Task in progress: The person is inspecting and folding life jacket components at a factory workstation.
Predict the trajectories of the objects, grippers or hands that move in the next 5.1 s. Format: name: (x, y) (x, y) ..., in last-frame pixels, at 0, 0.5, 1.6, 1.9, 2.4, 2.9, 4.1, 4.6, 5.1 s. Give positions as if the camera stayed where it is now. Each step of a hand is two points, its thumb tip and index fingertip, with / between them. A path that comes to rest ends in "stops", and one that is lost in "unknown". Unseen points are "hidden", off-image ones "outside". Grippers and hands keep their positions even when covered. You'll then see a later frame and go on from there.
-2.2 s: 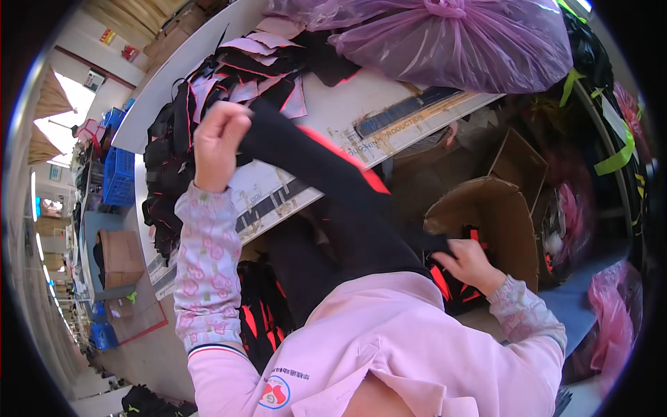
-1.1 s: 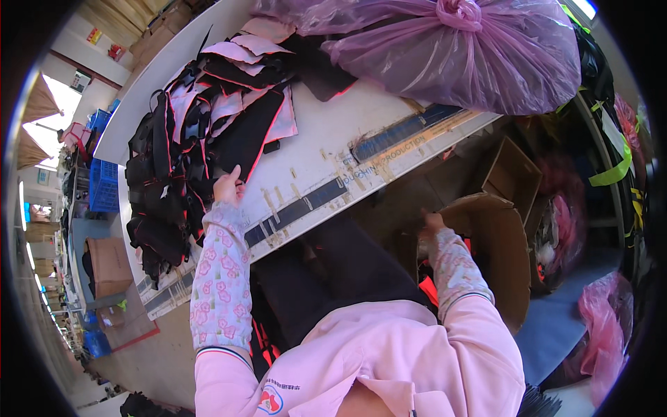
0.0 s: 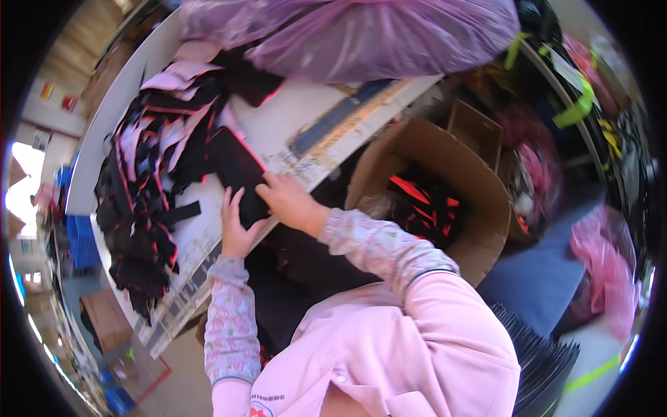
black and red padded strap: (239, 172) (241, 183) (263, 219) (252, 220) (259, 221) (253, 236) (275, 215) (264, 215) (254, 220)
left hand: (262, 223)/(240, 192) (245, 225)/(240, 214) (231, 224)/(261, 207) (234, 248)/(247, 221) (255, 241)/(245, 217) (223, 246)/(227, 239) (175, 249)/(188, 255) (279, 212)/(276, 211) (274, 214)/(269, 224)
right hand: (271, 209)/(263, 194) (256, 201)/(260, 199) (276, 195)/(275, 201) (275, 195)/(280, 203) (278, 228)/(274, 220) (277, 230)/(275, 224) (292, 225)/(290, 218) (297, 217)/(289, 212) (285, 233)/(282, 228)

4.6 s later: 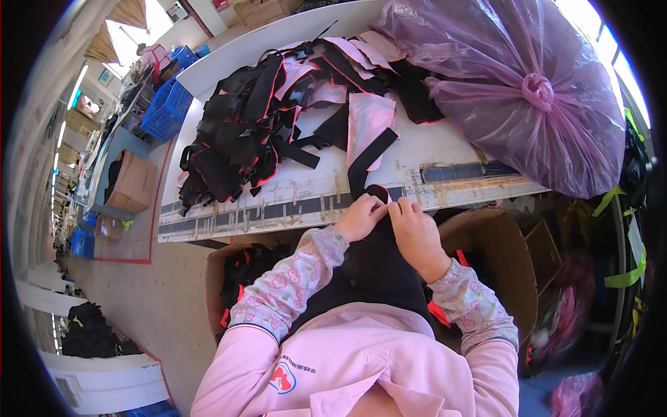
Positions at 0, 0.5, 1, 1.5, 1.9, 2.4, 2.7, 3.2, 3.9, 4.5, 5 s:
black and red padded strap: (375, 203) (365, 200) (368, 186) (386, 208) (378, 194) (380, 195) (449, 300) hidden hidden hidden hidden
black and red padded strap: (368, 125) (368, 125) (368, 125) (368, 125) (368, 125) (368, 125) (364, 129) (408, 134) (366, 182) (363, 181) (379, 176)
left hand: (386, 209)/(382, 207) (382, 208)/(369, 213) (372, 197)/(366, 204) (393, 212)/(382, 207) (389, 151)/(376, 150) (358, 105)/(347, 111) (362, 141)/(339, 137) (341, 130)/(340, 121) (385, 232)/(380, 200) (369, 218)/(372, 200) (360, 205)/(367, 195)
right hand: (403, 221)/(401, 213) (385, 227)/(389, 220) (377, 217)/(384, 211) (384, 232)/(400, 229) (361, 254)/(375, 259) (433, 315)/(443, 315) (458, 359)/(467, 349) (448, 160)/(465, 129) (394, 214)/(395, 205) (390, 208)/(386, 199) (398, 200)/(394, 190)

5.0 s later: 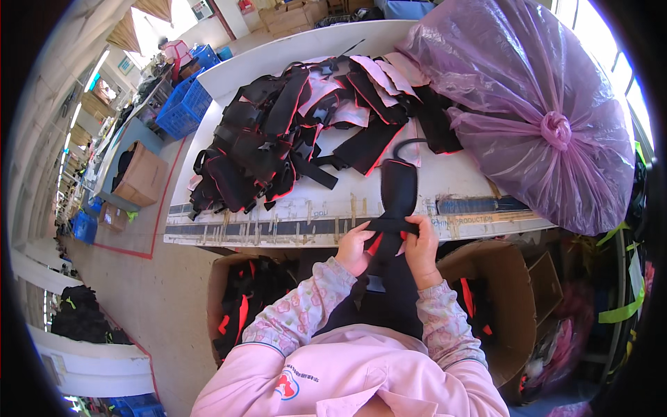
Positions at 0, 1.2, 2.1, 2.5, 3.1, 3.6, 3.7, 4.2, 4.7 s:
black and red padded strap: (396, 203) (409, 233) (408, 232) (409, 228) (392, 205) (390, 213) (425, 212) (445, 331) hidden
black and red padded strap: (367, 144) (367, 144) (367, 144) (367, 144) (367, 144) (367, 144) (367, 144) (385, 146) (401, 203)
left hand: (374, 231)/(383, 221) (380, 225)/(396, 224) (382, 231)/(386, 227) (390, 222)/(395, 209) (391, 194)/(384, 195) (366, 126)/(359, 131) (384, 129)/(379, 132) (371, 181)/(367, 178) (409, 258)/(407, 238)
right hand: (413, 229)/(410, 220) (433, 224)/(431, 226) (450, 223)/(425, 217) (393, 256)/(422, 221) (386, 233)/(404, 217) (422, 329)/(426, 338) (440, 346)/(445, 350) (440, 314)/(443, 302) (419, 257)/(424, 226)

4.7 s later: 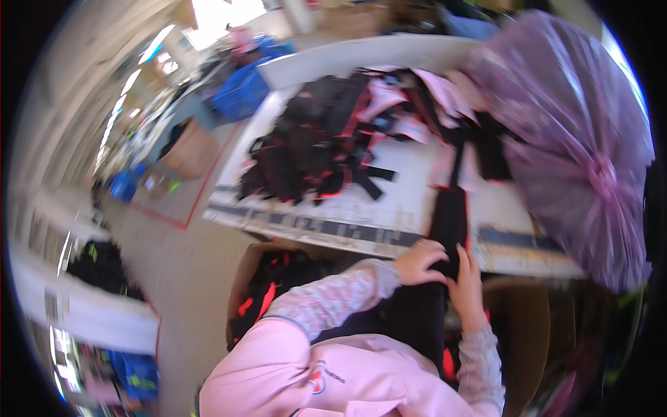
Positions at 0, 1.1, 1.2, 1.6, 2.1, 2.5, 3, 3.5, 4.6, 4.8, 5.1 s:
black and red padded strap: (449, 224) (453, 233) (443, 252) (470, 247) (479, 246) (481, 256) (474, 236) (470, 262) (475, 267) (479, 272) (459, 233)
left hand: (444, 280)/(447, 260) (439, 249)/(451, 242) (439, 246)/(455, 246) (449, 231)/(461, 240) (436, 224)/(458, 237) (441, 261)/(457, 251) (435, 266)/(446, 263) (453, 247)/(451, 251) (469, 222)/(461, 220) (472, 242)/(467, 238) (446, 172)/(437, 170)
right hand: (454, 280)/(466, 251) (475, 250)/(475, 246) (474, 251)/(479, 245) (468, 256)/(468, 237) (493, 248)/(474, 240) (501, 245)/(483, 246) (503, 248)/(477, 245) (450, 265)/(464, 261) (461, 325)/(453, 328) (447, 315)/(442, 318) (405, 340)/(413, 346)

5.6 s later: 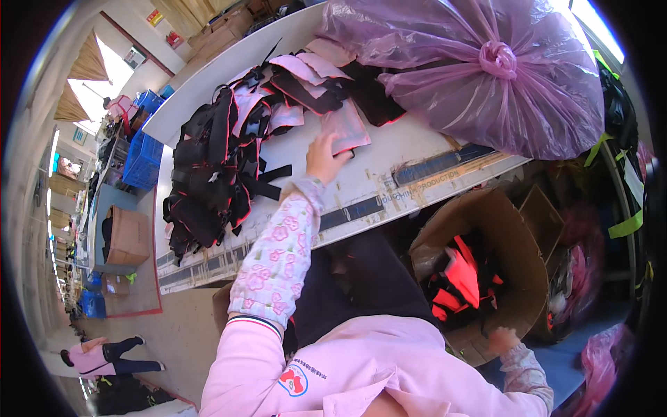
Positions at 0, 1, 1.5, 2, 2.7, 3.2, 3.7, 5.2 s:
black and red padded strap: (345, 127) (361, 185) (367, 185) (374, 190) (366, 208) (381, 198) (376, 212) (366, 206)
left hand: (348, 151)/(338, 136) (344, 224)/(346, 218) (373, 234)/(369, 211) (379, 220)/(370, 208) (354, 217)/(374, 213) (353, 213)/(363, 215) (346, 221)/(359, 221) (363, 207)/(365, 216)
right hand: (482, 345)/(489, 337) (385, 230)/(376, 205) (385, 231)/(381, 210) (389, 202)/(389, 199) (397, 198)/(396, 197) (398, 201)/(400, 202) (412, 201)/(411, 204) (364, 233)/(375, 203)

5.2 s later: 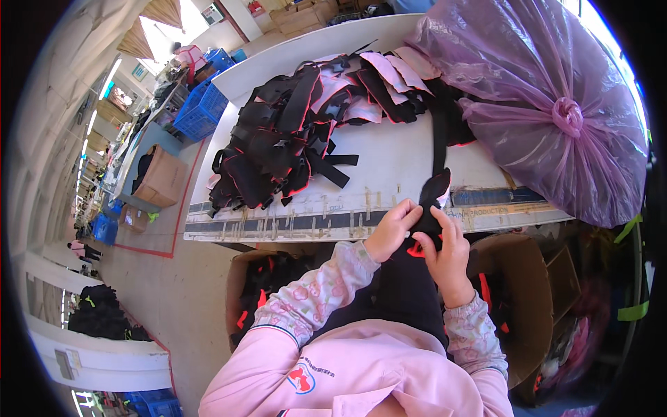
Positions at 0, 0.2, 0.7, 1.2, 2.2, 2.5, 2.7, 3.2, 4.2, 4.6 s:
black and red padded strap: (428, 211) (425, 217) (409, 197) (430, 219) (457, 339) (457, 339) (457, 339) hidden hidden hidden
black and red padded strap: hidden hidden hidden hidden (403, 198) (401, 194) (408, 195) (420, 206) (430, 203) (427, 208)
left hand: (422, 211)/(421, 220) (420, 203)/(422, 209) (411, 149)/(402, 151) (416, 137)/(407, 139) (410, 250)/(419, 235) (418, 240)/(413, 232) (423, 232)/(417, 223) (405, 224)/(405, 210) (415, 206)/(419, 209) (397, 202)/(404, 210)
right hand: (419, 234)/(438, 209) (413, 232)/(433, 206) (424, 268)/(415, 276) (470, 341)/(468, 347) (440, 239)/(440, 221) (433, 237)/(431, 224) (430, 232)/(432, 225) (431, 216)/(429, 214) (458, 210)/(447, 207) (439, 236)/(440, 241)

